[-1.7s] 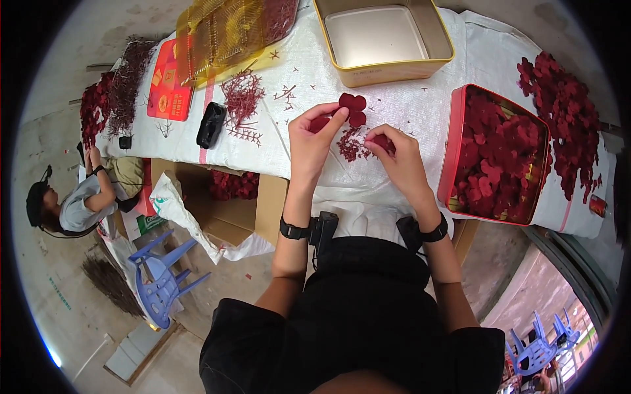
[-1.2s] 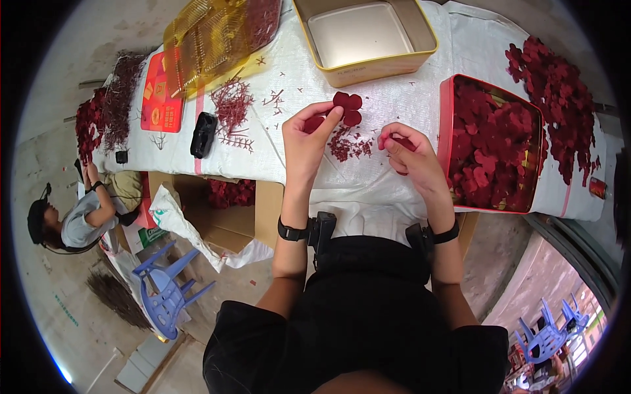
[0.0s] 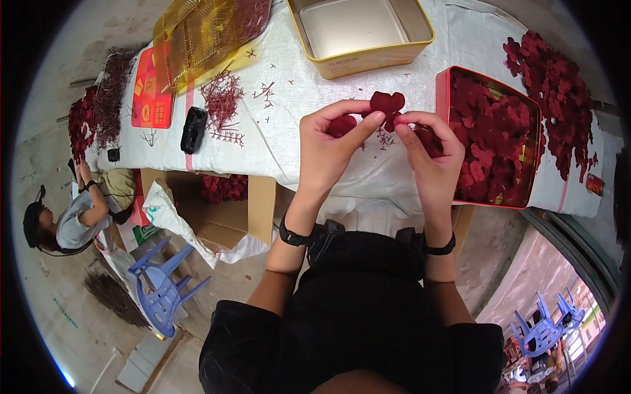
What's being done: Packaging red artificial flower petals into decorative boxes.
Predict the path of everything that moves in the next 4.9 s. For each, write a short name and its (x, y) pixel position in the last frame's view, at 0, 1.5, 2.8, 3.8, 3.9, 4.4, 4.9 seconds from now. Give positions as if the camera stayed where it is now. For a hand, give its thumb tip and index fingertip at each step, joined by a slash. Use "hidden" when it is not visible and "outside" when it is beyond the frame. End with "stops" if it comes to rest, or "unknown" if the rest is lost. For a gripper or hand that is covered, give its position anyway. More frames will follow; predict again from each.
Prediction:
red fabric flower: (387, 106) (409, 171) (425, 153) (414, 127) (416, 129) (415, 126) (416, 137)
red fabric flower: hidden hidden (350, 159) (373, 132) (377, 133) (378, 137) (379, 146)
left hand: (378, 118)/(374, 110) (386, 164)/(397, 157) (350, 142)/(391, 127) (375, 135)/(377, 121) (373, 138)/(374, 123) (368, 136)/(370, 122) (380, 146)/(373, 113)
right hand: (400, 128)/(402, 119) (409, 157)/(441, 170) (439, 141)/(440, 142) (384, 122)/(385, 121) (385, 121)/(386, 121) (397, 118)/(395, 121) (384, 135)/(385, 127)

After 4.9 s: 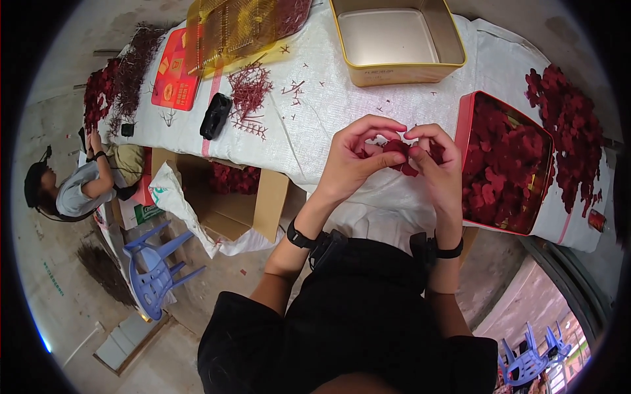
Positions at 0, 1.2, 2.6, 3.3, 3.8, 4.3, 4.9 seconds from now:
red fabric flower: (399, 156) (394, 141) (386, 140) (382, 131) (358, 120) (355, 113) (367, 115)
left hand: (401, 157)/(399, 123) (393, 153)/(396, 143) (381, 140)/(379, 128) (374, 140)/(371, 120) (356, 127)/(348, 116) (350, 121)/(346, 116) (361, 125)/(356, 116)
right hand: (406, 147)/(408, 139) (409, 136)/(408, 131) (396, 136)/(397, 130) (389, 130)/(392, 123) (395, 122)/(397, 129) (394, 151)/(395, 145) (393, 153)/(397, 147)

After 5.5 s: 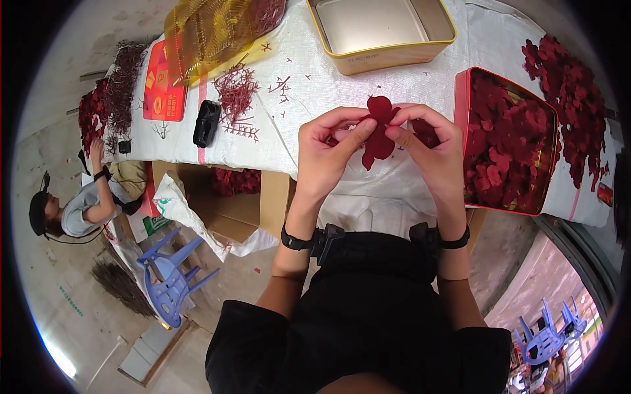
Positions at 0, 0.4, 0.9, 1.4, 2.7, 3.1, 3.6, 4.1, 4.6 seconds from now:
red fabric flower: (379, 130) (381, 135) (383, 144) (391, 140) (408, 133) (395, 136) hidden hidden hidden
red fabric flower: hidden hidden hidden hidden (357, 108) (350, 106) (361, 109) (394, 129) (398, 141)
left hand: (369, 127)/(370, 116) (372, 129)/(376, 118) (379, 135)/(384, 127) (378, 129)/(385, 121) (353, 111)/(355, 108) (345, 109)/(347, 106) (356, 116)/(356, 109) (383, 138)/(383, 128) (387, 147)/(388, 131)
right hand: (389, 133)/(394, 124) (391, 136)/(395, 123) (398, 132)/(399, 127) (406, 125)/(410, 128) (394, 131)/(394, 123) (387, 138)/(385, 129) (386, 143)/(386, 137) (397, 145)/(403, 134) (402, 145)/(412, 130)

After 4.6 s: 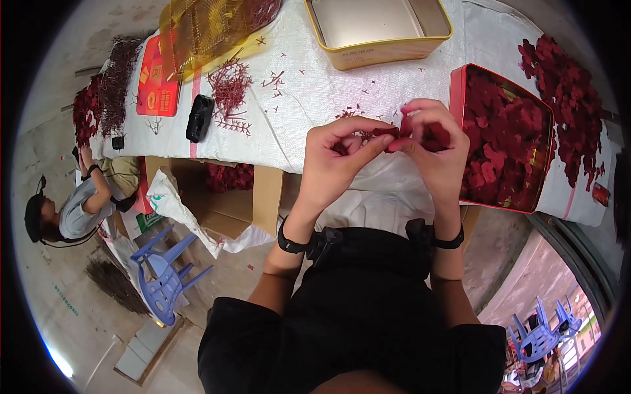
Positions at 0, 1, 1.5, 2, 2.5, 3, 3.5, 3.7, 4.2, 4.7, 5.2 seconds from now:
red fabric flower: (392, 136) (401, 160) (397, 155) hidden hidden hidden hidden hidden hidden hidden hidden
red fabric flower: hidden hidden hidden (386, 134) (317, 117) (349, 105) (354, 99) (370, 108) (377, 118) (381, 122) (388, 129)
left hand: (381, 143)/(381, 127) (379, 148)/(389, 142) (377, 145)/(390, 141) (370, 110)/(396, 96) (323, 121)/(313, 95) (334, 114)/(321, 93) (347, 117)/(329, 91) (352, 119)/(333, 94) (371, 122)/(356, 90) (373, 124)/(355, 92) (374, 128)/(356, 98)
right hand: (396, 140)/(406, 126) (403, 149)/(415, 155) (400, 150)/(410, 145) (541, 150)/(553, 148) (423, 138)/(429, 116) (379, 138)/(382, 131) (394, 140)/(391, 127) (389, 131)/(386, 113) (389, 130)/(386, 115) (393, 133)/(391, 120) (390, 133)/(408, 119)

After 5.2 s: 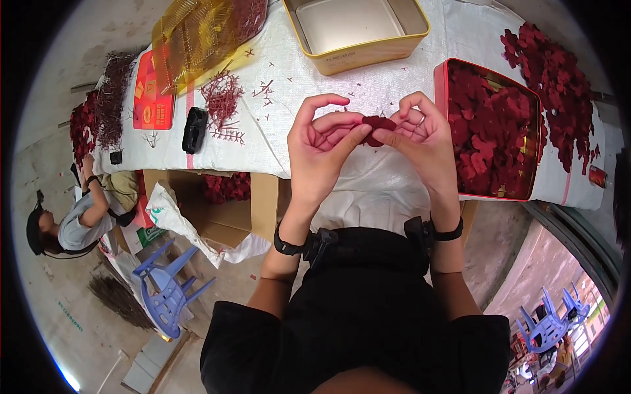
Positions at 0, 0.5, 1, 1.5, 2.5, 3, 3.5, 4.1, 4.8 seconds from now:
red fabric flower: (377, 129) (380, 134) (413, 114) hidden hidden hidden hidden hidden hidden
pile of tiny red plastic pieces: (343, 130) (343, 130) (343, 130) (354, 136) (358, 131) (360, 128) (358, 129) (355, 131) hidden
left hand: (363, 129)/(343, 101) (362, 129)/(329, 124) (340, 127)/(322, 99) (373, 145)/(356, 91) (385, 140)/(395, 130) (364, 141)/(365, 106) (398, 151)/(409, 122) (366, 136)/(370, 120) (370, 132)/(375, 126)
right hand: (379, 133)/(395, 118) (379, 132)/(415, 131) (422, 123)/(434, 109) (490, 120)/(496, 112) (479, 120)/(482, 116) (479, 117)/(481, 114) (477, 117)/(480, 113) (497, 129)/(499, 125) (526, 127)/(529, 122)

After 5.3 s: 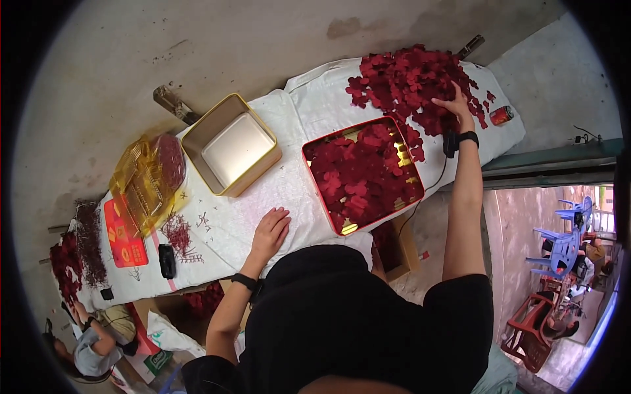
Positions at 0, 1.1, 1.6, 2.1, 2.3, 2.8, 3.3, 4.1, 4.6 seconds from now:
handful of red fabric petals: hidden (373, 78) (397, 60) (386, 36) (323, 46) (226, 151) (237, 156) stops
left hand: (287, 225)/(289, 219) (292, 232)/(292, 225) (294, 231)/(294, 224) (297, 230)/(296, 223) (302, 226)/(300, 219) (306, 225)/(304, 217) (305, 224)/(304, 216) (292, 227)/(292, 220) (294, 230)/(293, 222)
right hand: (432, 98)/(450, 80) (371, 90)/(369, 76) (403, 54)/(402, 45) (396, 40)/(391, 34) (331, 47)/(320, 41) (226, 138)/(219, 133) (231, 144)/(231, 140) (406, 115)/(402, 101) (410, 147)/(416, 118)

